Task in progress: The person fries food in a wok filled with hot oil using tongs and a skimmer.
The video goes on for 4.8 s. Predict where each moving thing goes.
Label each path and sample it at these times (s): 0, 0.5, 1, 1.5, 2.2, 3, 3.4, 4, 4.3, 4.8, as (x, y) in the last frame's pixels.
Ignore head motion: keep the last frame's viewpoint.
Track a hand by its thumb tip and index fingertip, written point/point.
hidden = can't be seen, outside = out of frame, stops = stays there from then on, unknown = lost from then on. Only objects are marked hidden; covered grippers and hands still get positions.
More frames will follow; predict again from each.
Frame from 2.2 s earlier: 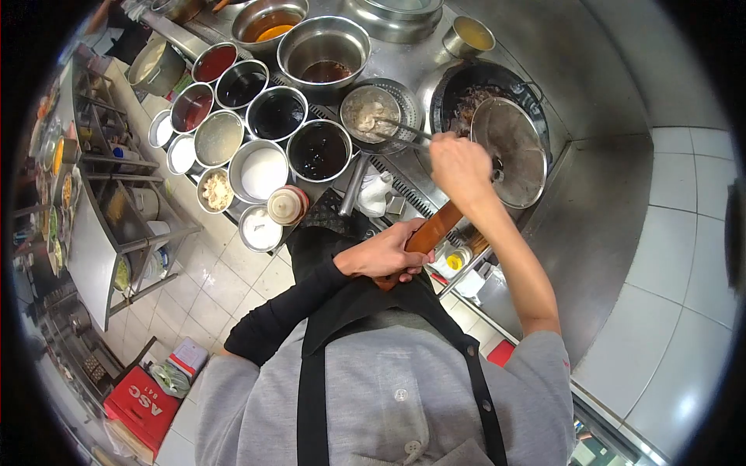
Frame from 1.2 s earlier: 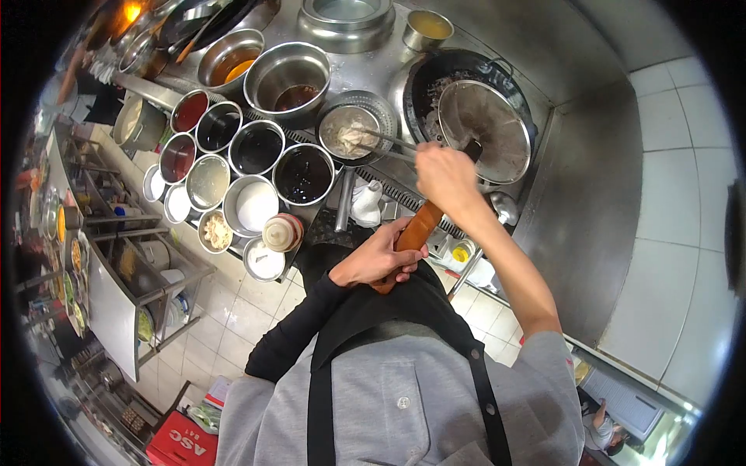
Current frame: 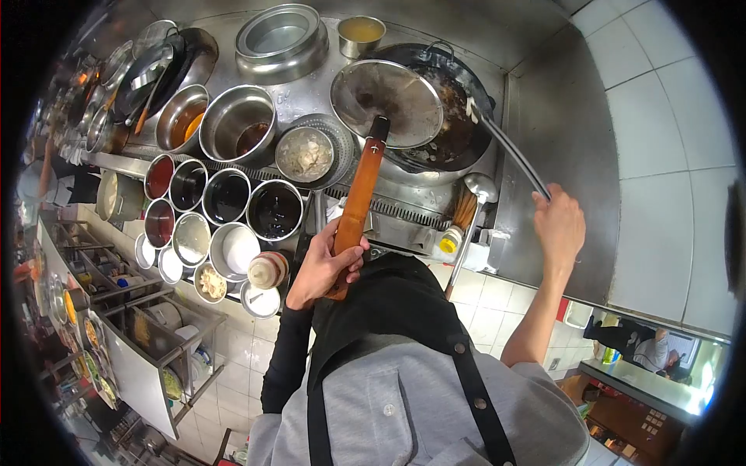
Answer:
long metal tongs: (513, 151) (516, 143) (324, 161) (377, 124) (505, 139) (318, 156) (400, 108) (508, 132) (538, 114) (519, 89)
mesh skimmer with wooden handle: (380, 126) (396, 126) (416, 134) (405, 139) (397, 130) (408, 140) (405, 137) (398, 134) (395, 134) (415, 113)
left hand: (363, 249)/(364, 224) (375, 252)/(375, 221) (388, 251)/(392, 224) (382, 253)/(384, 223) (361, 256)/(364, 226) (378, 259)/(381, 230) (375, 258)/(379, 226) (368, 262)/(370, 234) (370, 260)/(370, 231) (369, 188)/(374, 156)
right hand: (541, 195)/(551, 194) (540, 183)/(548, 187) (361, 168)/(360, 163) (436, 158)/(446, 150) (524, 174)/(536, 180) (346, 163)/(350, 164) (461, 158)/(471, 153) (521, 161)/(533, 166) (551, 170)/(561, 173) (541, 170)/(553, 171)

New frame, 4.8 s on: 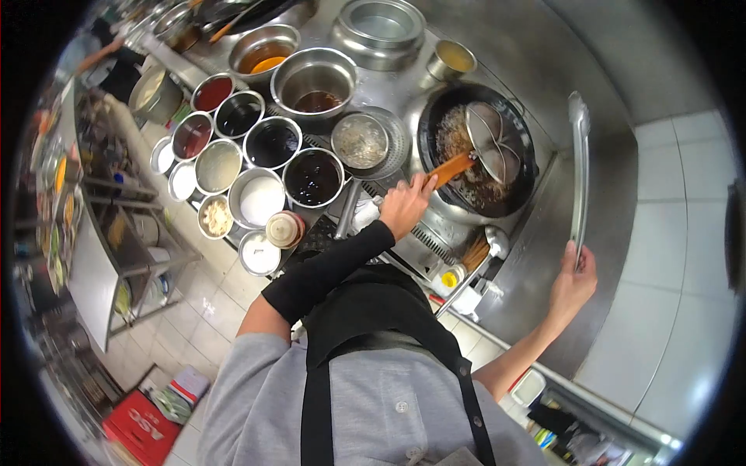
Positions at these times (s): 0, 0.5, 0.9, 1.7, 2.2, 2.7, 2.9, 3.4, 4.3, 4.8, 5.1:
long metal tongs: (580, 175) (422, 171) (418, 175) (81, 272) (88, 275) (210, 76) (313, 20) (350, 14) outside (259, 72) (166, 141)
mesh skimmer with wooden handle: (478, 153) (463, 165) stops
small steel bowl: (360, 140) (360, 140) (374, 133) (99, 254) (67, 277) stops
left hand: (416, 198)/(433, 173) (399, 284)/(423, 258) (379, 316)/(391, 299) unknown
right hand: (571, 245)/(578, 250) (467, 192)/(469, 179) (467, 200)/(462, 183) (90, 247)/(89, 243) (104, 265)/(101, 261) (233, 130)/(248, 119) (331, 44)/(339, 31) (375, 24)/(378, 24) (398, 48)/(415, 34) (253, 157)/(265, 151) (167, 195)/(169, 196)

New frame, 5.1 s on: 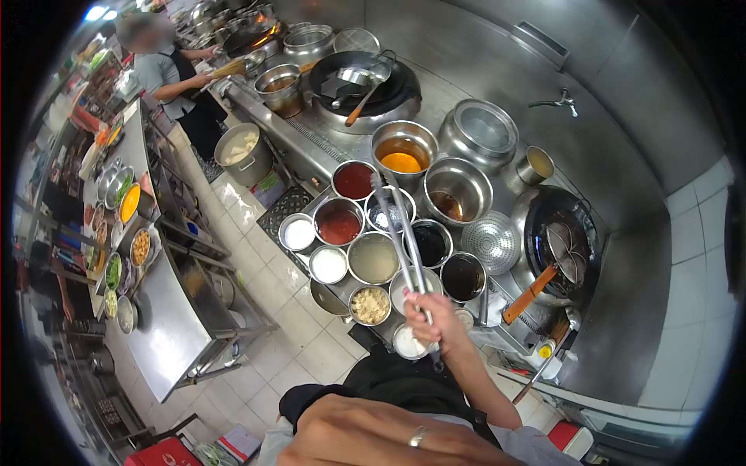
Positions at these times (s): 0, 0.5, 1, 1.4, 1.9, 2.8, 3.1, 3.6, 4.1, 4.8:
long metal tongs: (403, 242) (571, 187) (574, 295) (601, 314) (619, 342) (619, 335) (597, 320) (633, 336) (597, 322) (608, 323)
right hand: (412, 295)/(402, 294) (531, 278)/(538, 268) (544, 344)/(559, 337) (565, 358)/(572, 349) (578, 380)/(603, 371) (584, 375)/(597, 365) (564, 366)/(576, 358) (593, 374)/(613, 365) (563, 364)/(565, 359) (576, 358)/(589, 350)

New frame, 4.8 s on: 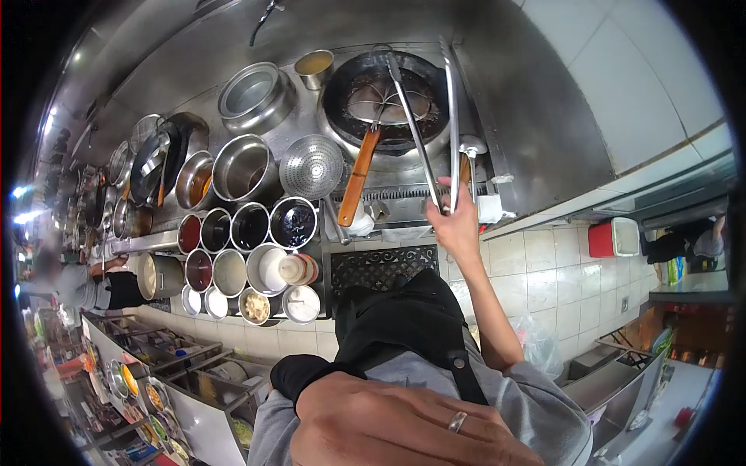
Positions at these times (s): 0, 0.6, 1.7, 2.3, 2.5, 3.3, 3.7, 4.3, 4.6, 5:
long metal tongs: (434, 128) (455, 129) (412, 136) (395, 176) (421, 143) (528, 209) (559, 290) (501, 257) (493, 251) (493, 251)
left hand: outside outside (470, 449)/(481, 439) (433, 398)/(447, 387) (437, 403)/(451, 393) (476, 377)/(490, 374) (435, 328)/(435, 330) (410, 337)/(404, 341) (399, 337)/(393, 342) (397, 340)/(391, 345)
right hand: (430, 201)/(442, 176) (436, 210)/(463, 175) (423, 198)/(433, 176) (438, 220)/(424, 201) (429, 206)/(462, 164) (523, 277)/(527, 253) (538, 323)/(542, 305) (497, 236)/(489, 240) (491, 231)/(484, 234) (491, 231)/(484, 234)

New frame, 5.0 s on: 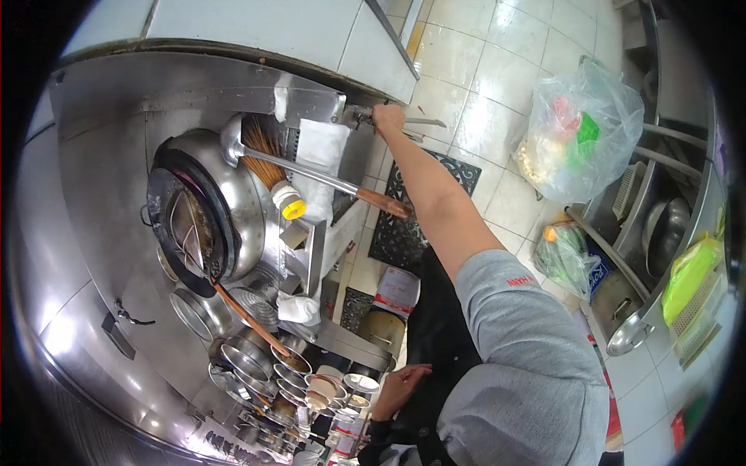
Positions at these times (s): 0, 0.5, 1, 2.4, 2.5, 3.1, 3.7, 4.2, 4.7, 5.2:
long metal tongs: (408, 125) (393, 133) stops
mesh skimmer with wooden handle: (207, 271) (207, 271) (207, 271) (207, 271) (207, 271) (207, 271) (207, 271) (207, 271) (197, 275) (190, 243)
left hand: (422, 370)/(428, 368) (415, 374)/(421, 368) (409, 423)/(419, 409) (379, 384)/(384, 373) (381, 383)/(386, 373) (380, 379)/(383, 367) (365, 396)/(372, 387) (368, 393)/(373, 383) (368, 404)/(372, 394) (373, 423)/(378, 415)
right hand: (382, 106)/(385, 115) (469, 211)/(471, 208) (500, 226)/(508, 223) (363, 180)/(360, 183) (351, 165)/(351, 173) (353, 170)/(355, 176) (369, 262)/(372, 256) (293, 342)/(288, 325) (258, 353)/(261, 343) (246, 312)/(233, 295)

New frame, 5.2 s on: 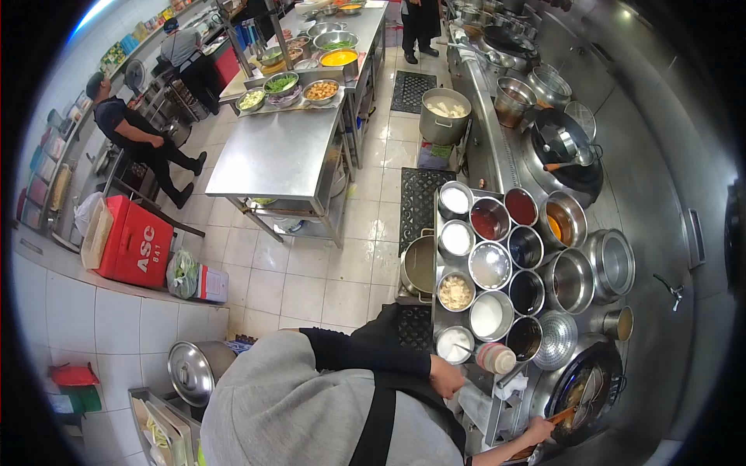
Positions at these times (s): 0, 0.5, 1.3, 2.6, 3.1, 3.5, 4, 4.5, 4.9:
mesh skimmer with wooden handle: (579, 407) (580, 401) (588, 407) (582, 446) (587, 415) (588, 408) (582, 423) (589, 436) (588, 427)
pale battered food strips: hidden hidden (589, 394) (589, 394) (599, 399) (603, 392) (598, 407) (600, 425) (602, 410)
left hand: (447, 398)/(441, 391) (433, 381)/(428, 376) (454, 400)/(451, 398) (465, 416)/(461, 414) (468, 423)/(463, 421) (467, 427)/(463, 424) (476, 459)/(482, 462) unknown
right hand: (540, 420)/(545, 426) (542, 422)/(544, 425) (532, 446)/(543, 440) (546, 454)/(548, 454) (550, 437)/(553, 430) (546, 440)/(552, 431) (535, 456)/(541, 449) (546, 459)/(550, 456) (548, 457)/(553, 451)

